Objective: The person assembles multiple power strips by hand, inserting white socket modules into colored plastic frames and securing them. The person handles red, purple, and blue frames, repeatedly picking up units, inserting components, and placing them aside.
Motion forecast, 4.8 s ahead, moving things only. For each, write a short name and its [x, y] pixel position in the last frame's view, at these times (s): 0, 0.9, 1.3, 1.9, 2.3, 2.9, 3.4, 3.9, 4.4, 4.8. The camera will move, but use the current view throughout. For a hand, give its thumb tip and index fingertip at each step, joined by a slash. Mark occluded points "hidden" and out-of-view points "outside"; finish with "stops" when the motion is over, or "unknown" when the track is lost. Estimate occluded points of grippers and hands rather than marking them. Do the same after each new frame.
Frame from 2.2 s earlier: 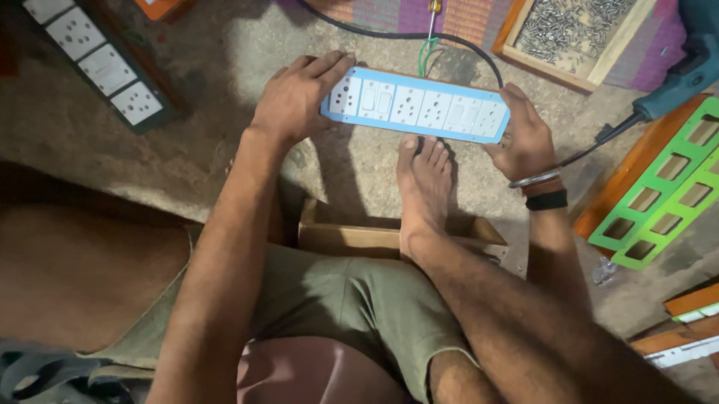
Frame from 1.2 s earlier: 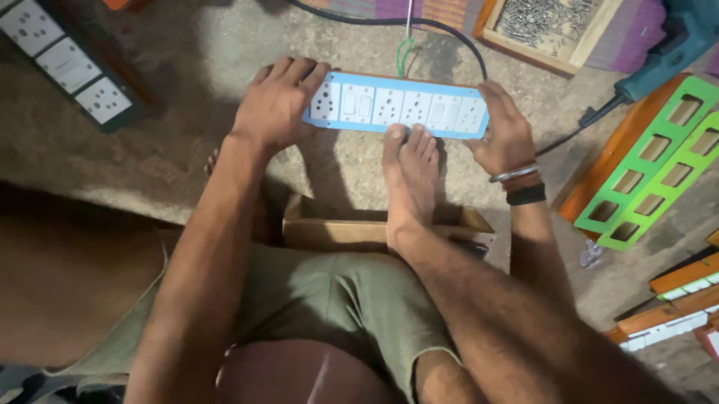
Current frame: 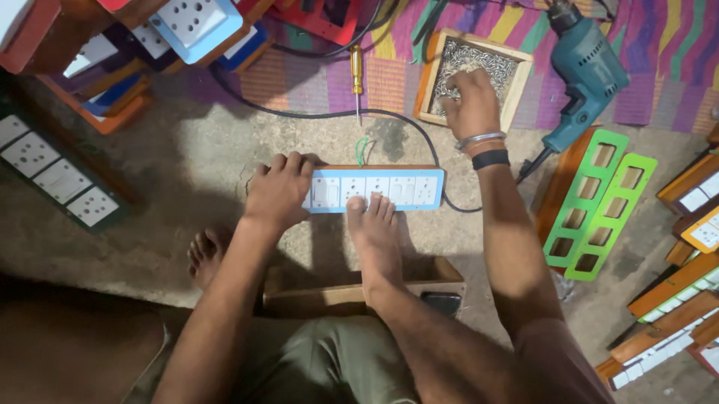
handful of small metal screws: [463, 76] [380, 174] hidden hidden hidden [338, 150] [360, 176] hidden hidden hidden
left hand: [306, 210]/[310, 163] [381, 150]/[402, 151] [329, 133]/[329, 152] [330, 126]/[326, 149] [333, 128]/[325, 152] [332, 120]/[347, 140] [352, 146]/[379, 155] [349, 139]/[356, 155] [344, 133]/[350, 154] [345, 135]/[350, 155]
right hand: [448, 98]/[455, 80] [393, 181]/[391, 169] [442, 178]/[444, 173] [430, 178]/[431, 170] [427, 175]/[432, 170] [427, 170]/[433, 166] [372, 178]/[370, 169] [433, 199]/[435, 196] [422, 213]/[424, 209] [422, 209]/[424, 208]

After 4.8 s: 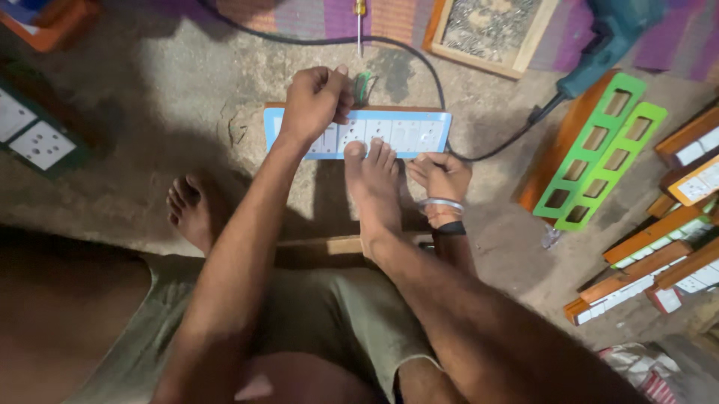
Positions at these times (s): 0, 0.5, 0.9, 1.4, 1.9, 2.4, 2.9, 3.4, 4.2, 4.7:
handful of small metal screws: hidden [352, 117] [354, 120] hidden hidden hidden [309, 109] [320, 114] hidden hidden
left hand: [342, 68]/[347, 93] [345, 78]/[374, 97] [352, 85]/[374, 102] [266, 81]/[256, 84] [279, 107]/[267, 100] [278, 105]/[268, 99] [299, 68]/[327, 85] [320, 84]/[341, 93] [285, 101]/[268, 98] [273, 158]/[275, 147]
right hand: [422, 157]/[423, 156] [375, 126]/[375, 110] [371, 124]/[370, 115] [332, 114]/[335, 107] [311, 111]/[305, 103] [305, 108]/[309, 106] [320, 108]/[318, 92] [328, 109]/[329, 101] [326, 132]/[323, 125] [304, 157]/[305, 155]

